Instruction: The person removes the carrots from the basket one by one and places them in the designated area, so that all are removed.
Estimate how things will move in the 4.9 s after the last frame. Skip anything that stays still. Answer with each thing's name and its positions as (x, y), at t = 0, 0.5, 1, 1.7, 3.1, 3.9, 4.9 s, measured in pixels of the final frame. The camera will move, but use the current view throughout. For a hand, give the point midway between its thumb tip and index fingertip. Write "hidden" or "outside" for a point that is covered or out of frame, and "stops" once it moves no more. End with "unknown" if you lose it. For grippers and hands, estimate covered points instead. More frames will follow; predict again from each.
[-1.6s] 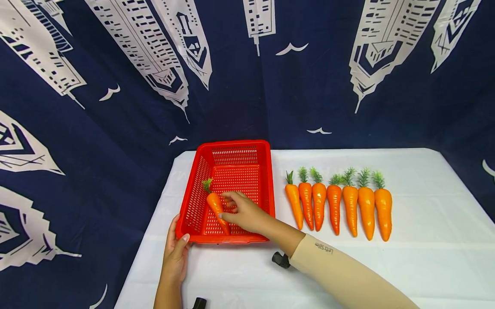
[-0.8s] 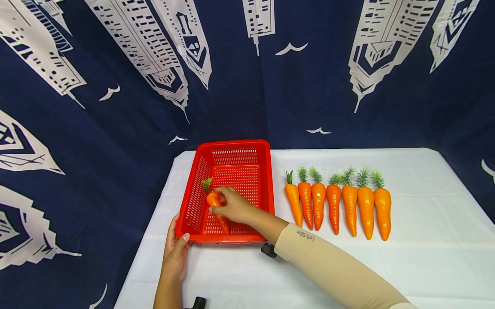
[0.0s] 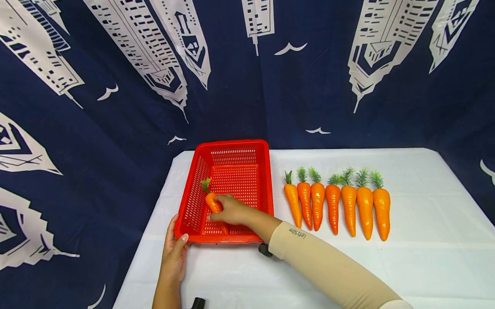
orange toy carrot: (215, 208) (214, 207) (214, 207) (213, 205) (209, 188) (211, 181) (234, 172)
right hand: (217, 208) (216, 216) (215, 223) (218, 216) (218, 199) (222, 194) (244, 185)

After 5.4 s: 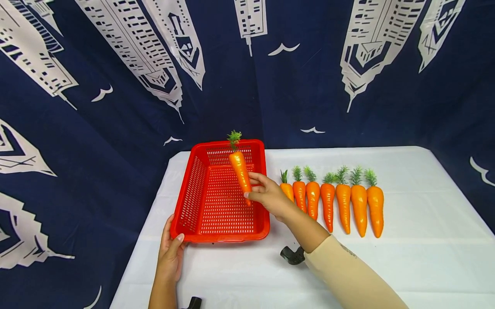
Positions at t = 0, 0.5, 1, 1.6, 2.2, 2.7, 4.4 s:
orange toy carrot: (241, 171) (255, 169) (271, 166) (295, 168) (318, 172) (336, 176) hidden
right hand: (251, 183) (264, 181) (280, 179) (302, 179) (324, 183) (341, 186) unknown

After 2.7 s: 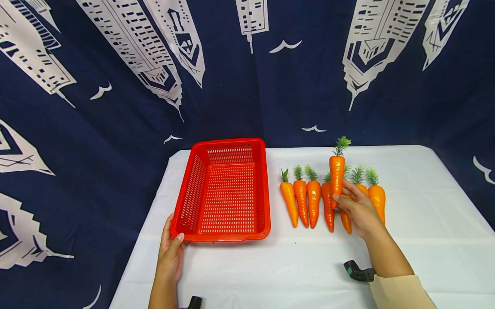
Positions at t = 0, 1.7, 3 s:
orange toy carrot: (337, 175) hidden (394, 203)

